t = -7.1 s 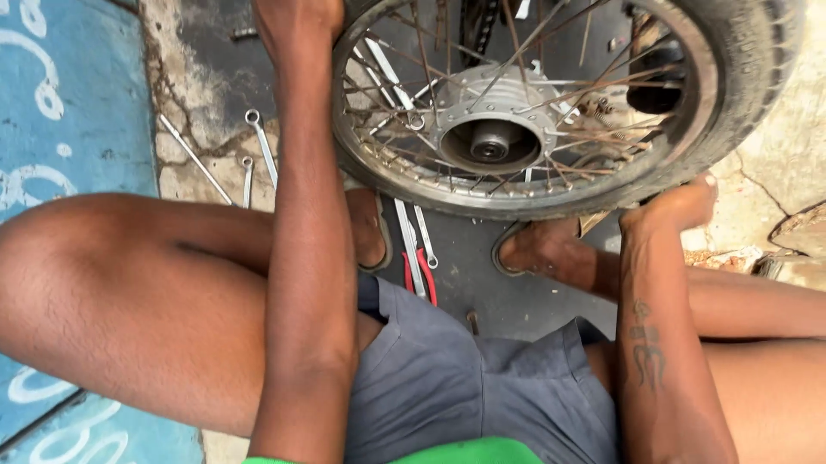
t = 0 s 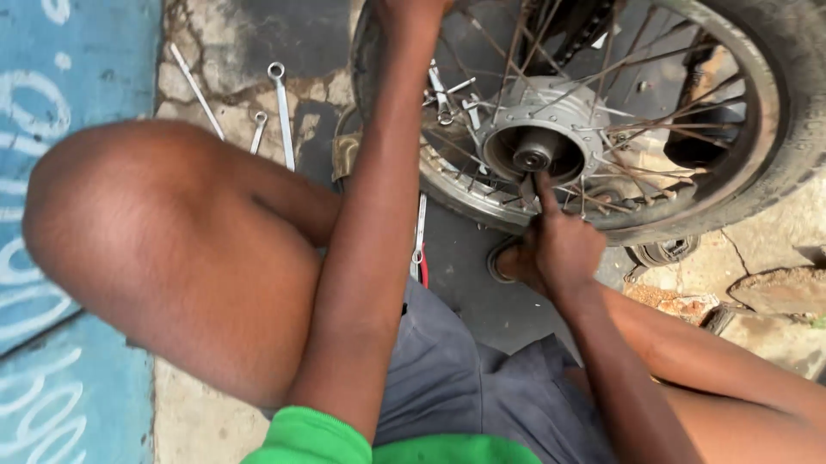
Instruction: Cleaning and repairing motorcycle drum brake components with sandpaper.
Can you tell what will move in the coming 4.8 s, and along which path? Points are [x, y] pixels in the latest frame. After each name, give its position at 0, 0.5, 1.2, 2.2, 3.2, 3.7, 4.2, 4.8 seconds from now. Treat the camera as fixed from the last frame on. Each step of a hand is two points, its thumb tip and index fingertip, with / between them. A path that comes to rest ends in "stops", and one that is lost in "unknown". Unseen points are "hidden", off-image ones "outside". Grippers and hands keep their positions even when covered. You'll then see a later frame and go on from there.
spoked motorcycle wheel with drum hub: hidden hidden [548, 127] [561, 138] [582, 124] [577, 137] [579, 145] [590, 132]
small piece of sandpaper: [528, 188] [510, 188] hidden hidden [541, 192] [537, 204] [534, 216] [529, 190]
right hand: [528, 223]/[538, 173] [509, 193]/[501, 201] [677, 244]/[652, 211] [675, 272]/[652, 242] [544, 204]/[558, 176] [528, 234]/[548, 183] [534, 216]/[550, 189] [537, 183]/[536, 180]

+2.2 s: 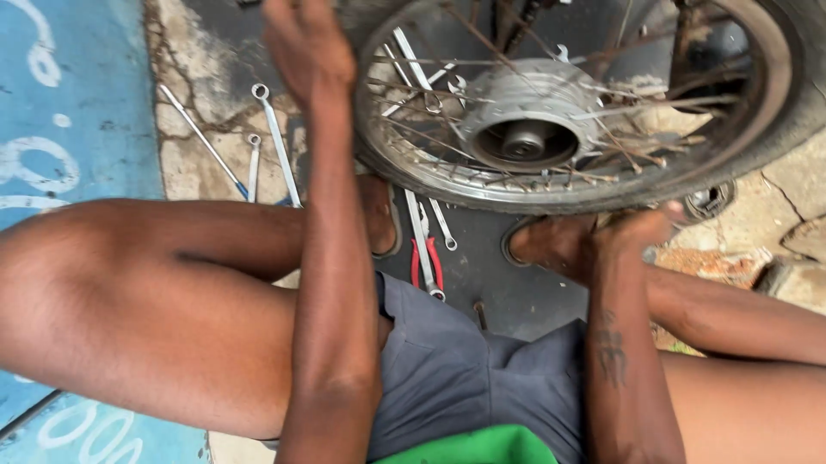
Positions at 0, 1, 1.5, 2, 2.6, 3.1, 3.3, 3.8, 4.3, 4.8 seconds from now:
spoked motorcycle wheel with drum hub: [539, 93] [550, 77] [550, 91] [552, 101] [560, 83] [555, 87] stops
small piece of sandpaper: hidden [522, 158] [523, 171] [523, 183] [512, 157] [502, 134] [549, 152] [541, 153] [536, 153] [531, 154]
left hand: outside/[311, 33] [476, 102]/[454, 48] [478, 116]/[467, 66] [475, 116]/[462, 67] [478, 108]/[470, 58] [476, 106]/[466, 54] [473, 106]/[463, 56] [468, 106]/[457, 55] [472, 106]/[459, 55] [475, 106]/[466, 56]
right hand: [697, 213]/[669, 183] [528, 170]/[537, 138] [519, 204]/[530, 146] [523, 184]/[536, 151] [515, 150]/[518, 145] [500, 149]/[499, 137] [531, 158]/[537, 144] [536, 172]/[538, 144] [541, 184]/[551, 136] [518, 171]/[530, 144]

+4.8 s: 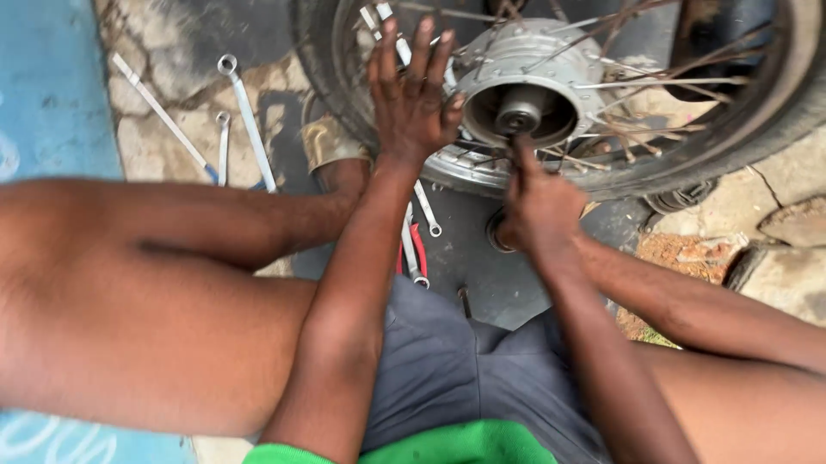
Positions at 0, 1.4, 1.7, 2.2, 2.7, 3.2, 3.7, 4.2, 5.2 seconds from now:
spoked motorcycle wheel with drum hub: [536, 71] [532, 70] [532, 70] [524, 82] [531, 77] [517, 84] [544, 78] [527, 93] [617, 111]
small piece of sandpaper: [514, 144] [481, 133] [490, 134] [512, 149] [492, 141] [467, 131] hidden hidden hidden
left hand: [457, 95]/[448, 41] [453, 92]/[441, 40] [449, 90]/[437, 38] [451, 93]/[438, 45] [446, 95]/[439, 46] [440, 101]/[434, 52] [292, 68]/[256, 62] [261, 74]/[303, 53] outside
right hand: [502, 162]/[512, 135] [489, 153]/[494, 134] [491, 146]/[493, 135] [503, 162]/[504, 137] [484, 151]/[487, 134] [468, 154]/[467, 133] outside [768, 140]/[751, 123] outside/[825, 119]

